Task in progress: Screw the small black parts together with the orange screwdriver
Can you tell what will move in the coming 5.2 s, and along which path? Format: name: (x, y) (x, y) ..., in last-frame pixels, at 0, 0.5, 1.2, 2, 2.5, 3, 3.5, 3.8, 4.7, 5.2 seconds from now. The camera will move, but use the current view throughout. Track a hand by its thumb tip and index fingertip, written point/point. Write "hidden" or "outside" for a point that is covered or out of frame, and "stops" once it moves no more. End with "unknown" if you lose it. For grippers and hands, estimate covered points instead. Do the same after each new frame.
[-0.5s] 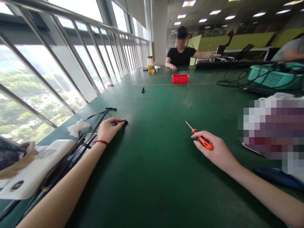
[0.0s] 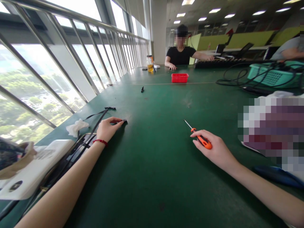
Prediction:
orange and black screwdriver: (199, 137) (199, 137) (184, 119) (179, 123) (180, 122) (179, 123) (187, 125) (188, 127) (186, 128) (178, 105)
small black plastic part: (122, 122) (122, 123) (172, 130) (171, 129) (169, 128) (170, 128) (163, 122) stops
left hand: (124, 122)/(121, 122) (125, 122)/(123, 122) (175, 131)/(177, 130) (172, 130)/(175, 129) (172, 130)/(174, 129) (172, 130)/(174, 129) (164, 124)/(165, 123) stops
right hand: (195, 141)/(192, 139) (195, 141)/(192, 138) (182, 124)/(178, 121) (177, 130)/(176, 129) (177, 130)/(176, 128) (177, 130)/(176, 129) (184, 128)/(183, 124) (185, 130)/(190, 127) (183, 131)/(187, 130) (174, 102)/(178, 97)

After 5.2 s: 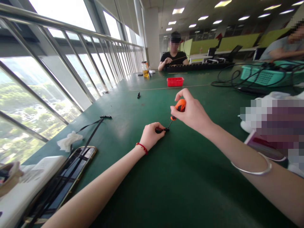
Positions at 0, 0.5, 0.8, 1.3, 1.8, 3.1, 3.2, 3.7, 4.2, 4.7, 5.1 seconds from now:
orange and black screwdriver: (176, 113) (180, 109) (182, 109) (183, 110) stops
small black plastic part: (162, 130) (171, 130) stops
left hand: (164, 132)/(165, 132) (173, 132)/(173, 131) stops
right hand: (172, 110)/(175, 104) (172, 96)/(182, 102) (175, 98)/(181, 104) (178, 101)/(182, 105) (182, 106)/(183, 106) (174, 101)/(182, 107) (176, 102)/(182, 107) (178, 107)/(180, 105) (178, 105)/(184, 109) (179, 107)/(182, 107) (178, 109)/(182, 110)

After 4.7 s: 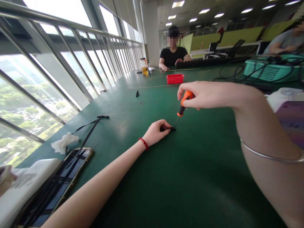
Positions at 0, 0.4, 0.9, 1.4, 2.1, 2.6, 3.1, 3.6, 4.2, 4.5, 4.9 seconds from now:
orange and black screwdriver: (182, 110) (182, 111) (177, 112) stops
right hand: (178, 106)/(182, 105) (177, 108)/(181, 108) (177, 105)/(178, 108) (176, 106)/(177, 108) (169, 103)/(176, 107) (170, 105)/(174, 106) (169, 100)/(176, 105) (169, 104)/(175, 105) (172, 104)/(174, 103) (168, 102)/(176, 106) (170, 105)/(173, 104)

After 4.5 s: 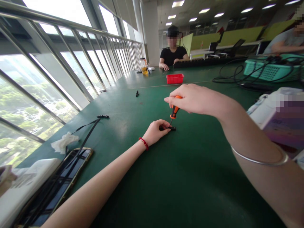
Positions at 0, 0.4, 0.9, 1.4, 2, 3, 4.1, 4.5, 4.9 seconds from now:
orange and black screwdriver: (174, 113) (174, 112) (174, 113) (174, 114) (172, 113) (176, 117) (176, 125) stops
right hand: (167, 103)/(174, 107) (169, 106)/(172, 105) (168, 105)/(173, 107) (168, 107)/(173, 109) (166, 105)/(173, 107) (171, 120)/(176, 126) (175, 132)/(173, 130) stops

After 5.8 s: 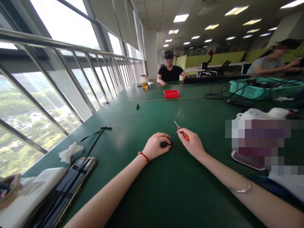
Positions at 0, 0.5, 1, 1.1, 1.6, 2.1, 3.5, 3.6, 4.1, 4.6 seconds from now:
orange and black screwdriver: (182, 131) (181, 133) (181, 133) (180, 133) (180, 134) (181, 133) (185, 142) stops
small black plastic part: (167, 144) (133, 138) (118, 143) (118, 142) (118, 142) (117, 142) (167, 139) stops
left hand: (170, 146)/(170, 146) (136, 140)/(136, 140) (118, 141)/(117, 142) (119, 141)/(117, 143) (120, 141)/(118, 143) (122, 141)/(120, 142) (167, 139)/(171, 138) stops
right hand: (179, 134)/(177, 135) (179, 135)/(177, 136) (179, 136)/(176, 137) (179, 136)/(176, 137) (179, 137)/(176, 137) (178, 139)/(176, 134) (186, 144)/(185, 142) (185, 144)/(184, 142) (187, 145)/(185, 142) (185, 143)/(183, 142)

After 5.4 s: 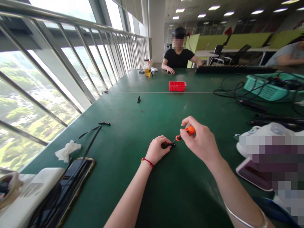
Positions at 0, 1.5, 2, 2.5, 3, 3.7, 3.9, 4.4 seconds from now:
orange and black screwdriver: (182, 135) (178, 138) (176, 141) (192, 136) (187, 138) stops
right hand: (181, 130)/(183, 131) (173, 135)/(176, 134) (173, 140)/(173, 138) (191, 127)/(196, 133) (184, 130)/(190, 135) stops

